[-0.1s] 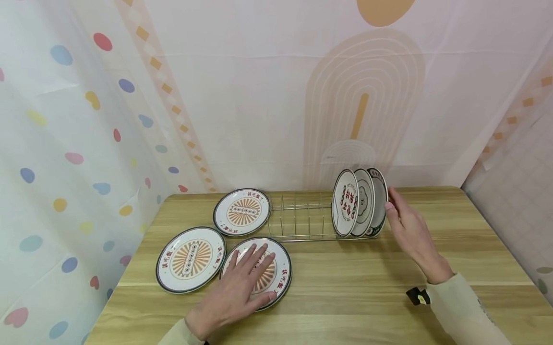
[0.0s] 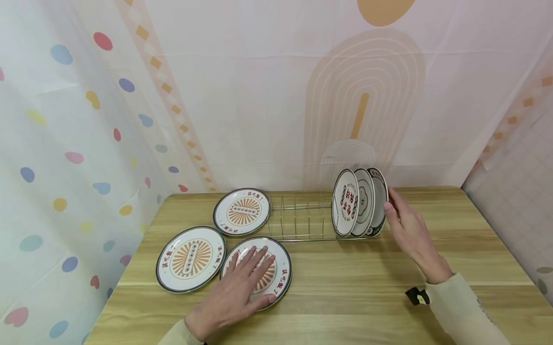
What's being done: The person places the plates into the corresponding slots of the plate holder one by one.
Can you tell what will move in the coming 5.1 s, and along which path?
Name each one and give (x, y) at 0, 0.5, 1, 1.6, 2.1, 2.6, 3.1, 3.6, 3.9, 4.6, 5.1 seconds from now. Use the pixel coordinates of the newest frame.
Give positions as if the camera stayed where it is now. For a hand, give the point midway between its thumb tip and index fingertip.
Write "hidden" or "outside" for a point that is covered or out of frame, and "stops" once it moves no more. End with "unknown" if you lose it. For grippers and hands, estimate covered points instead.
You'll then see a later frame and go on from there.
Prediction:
white plate with orange sunburst: (257, 274) (257, 274) (256, 273) (256, 274) (258, 270) (261, 264) (269, 263) (277, 257) (285, 253) (305, 234) (311, 215)
left hand: (262, 273) (260, 284) (259, 293) (257, 296) (259, 291) (253, 273) (253, 265) (258, 248) (263, 240) (275, 224) (283, 207)

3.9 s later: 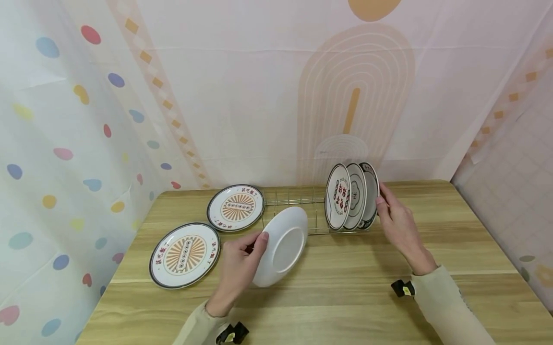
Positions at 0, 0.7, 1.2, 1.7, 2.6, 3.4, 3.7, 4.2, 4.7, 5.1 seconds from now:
white plate with orange sunburst: (279, 247) (298, 228) (304, 210) (309, 205) (322, 200) stops
left hand: (257, 235) (269, 219) (277, 202) (286, 198) (310, 198) (322, 207) (321, 216) (303, 229) (277, 239) (249, 245)

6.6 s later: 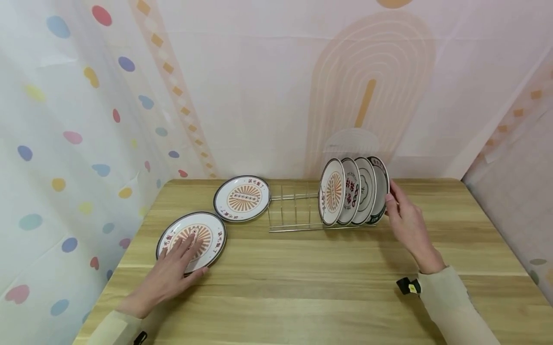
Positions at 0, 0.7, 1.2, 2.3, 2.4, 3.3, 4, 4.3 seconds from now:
white plate with orange sunburst: (192, 243) (192, 243) (192, 244) (210, 244) (214, 244) (231, 235) (251, 221) hidden
left hand: (194, 254) (191, 261) (189, 266) (188, 251) (188, 250) (194, 231) (211, 220) unknown

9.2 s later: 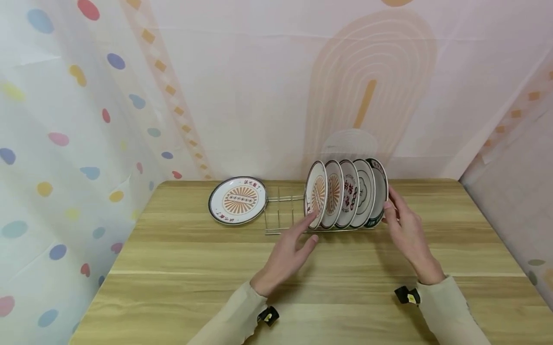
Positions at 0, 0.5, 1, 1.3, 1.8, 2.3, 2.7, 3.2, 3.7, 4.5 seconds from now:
white plate with orange sunburst: (238, 200) (238, 200) (238, 200) (238, 200) (238, 200) (238, 200) (238, 200) (237, 200) (235, 205) (230, 210)
left hand: (303, 223) (280, 225) (258, 219) (247, 211) (239, 208) (239, 212) (236, 211) (234, 216) (229, 223) (222, 227)

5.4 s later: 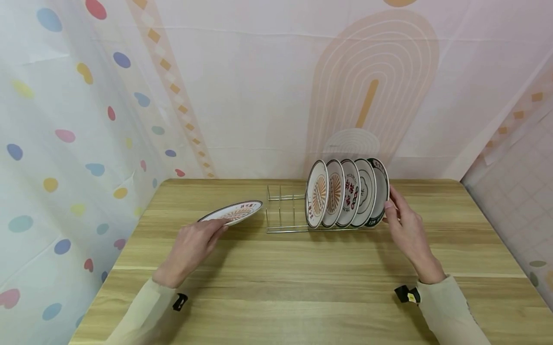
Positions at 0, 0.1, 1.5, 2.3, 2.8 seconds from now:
white plate with orange sunburst: (229, 215) (229, 216) (217, 216) (219, 198) (230, 187)
left hand: (215, 226) (215, 225) (190, 215) (187, 202) (194, 190)

